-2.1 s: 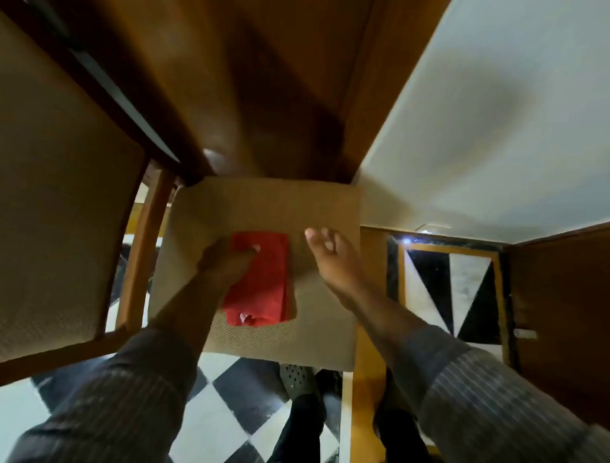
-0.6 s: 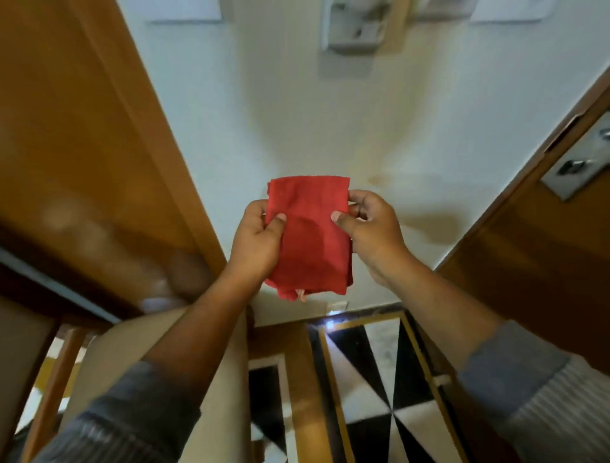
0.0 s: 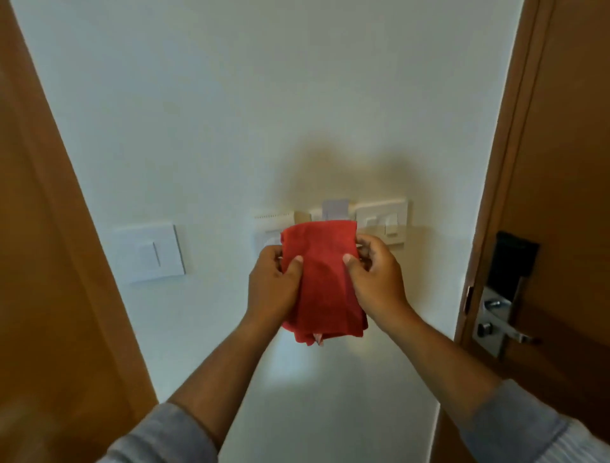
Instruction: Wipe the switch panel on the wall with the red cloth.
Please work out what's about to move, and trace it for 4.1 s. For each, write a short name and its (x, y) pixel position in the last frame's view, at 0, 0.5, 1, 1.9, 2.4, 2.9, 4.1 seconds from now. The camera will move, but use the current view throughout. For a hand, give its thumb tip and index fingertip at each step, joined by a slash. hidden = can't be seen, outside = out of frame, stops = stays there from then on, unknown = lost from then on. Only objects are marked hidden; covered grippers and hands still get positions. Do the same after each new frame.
red cloth: (322, 280) (339, 249) (339, 241) (339, 246) (341, 244) (339, 242) (336, 252)
left hand: (298, 256)/(293, 254) (317, 242)/(307, 231) (309, 155)/(289, 137) (310, 152)/(297, 94) (315, 152)/(299, 94) (311, 153)/(296, 95) (310, 155)/(292, 96)
right hand: (346, 251)/(349, 233) (355, 228)/(351, 221) (314, 249)/(330, 217) (326, 252)/(305, 238) (321, 259)/(304, 235) (321, 261)/(306, 232) (320, 264)/(308, 242)

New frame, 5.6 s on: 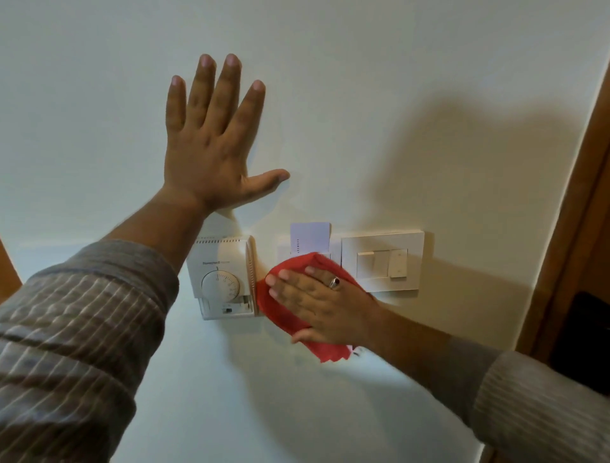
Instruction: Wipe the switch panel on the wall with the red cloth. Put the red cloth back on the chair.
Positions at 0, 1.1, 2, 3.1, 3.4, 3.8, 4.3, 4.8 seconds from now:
red cloth: (313, 305) (325, 294) (327, 304) (281, 369) (140, 443) outside outside outside
left hand: (283, 164)/(249, 75) (283, 164)/(247, 78) (282, 165)/(241, 79) (259, 326)/(274, 317) (111, 382)/(141, 382) outside outside outside
right hand: (291, 330)/(273, 281) (299, 315)/(301, 258) (314, 310)/(301, 279) (295, 323)/(300, 332) (183, 381)/(186, 386) outside outside outside

